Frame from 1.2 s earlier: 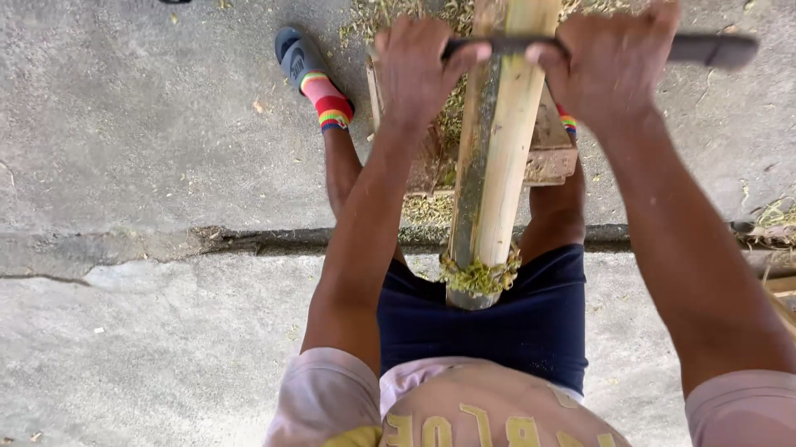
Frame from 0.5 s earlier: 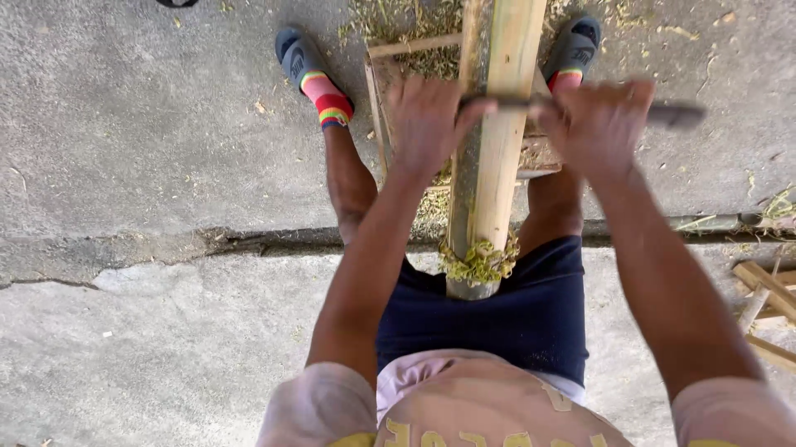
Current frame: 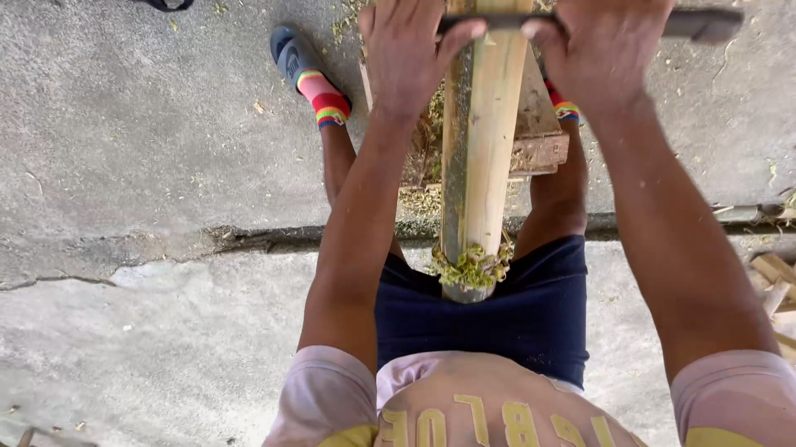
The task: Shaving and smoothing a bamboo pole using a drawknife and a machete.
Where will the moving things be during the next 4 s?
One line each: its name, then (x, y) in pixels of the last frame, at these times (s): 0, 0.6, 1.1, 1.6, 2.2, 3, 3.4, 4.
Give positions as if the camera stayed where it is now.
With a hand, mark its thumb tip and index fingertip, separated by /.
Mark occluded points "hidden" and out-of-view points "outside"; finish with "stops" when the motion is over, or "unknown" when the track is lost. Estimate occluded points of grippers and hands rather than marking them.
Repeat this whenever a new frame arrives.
dark metal machete blade: (522, 21) (506, 204) (511, 8) (500, 249) (501, 189) (504, 89) (501, 146) (498, 217)
right hand: (532, 47)/(564, 62) (510, 199)/(538, 213) (545, 33)/(564, 49) (500, 242)/(524, 252) unknown

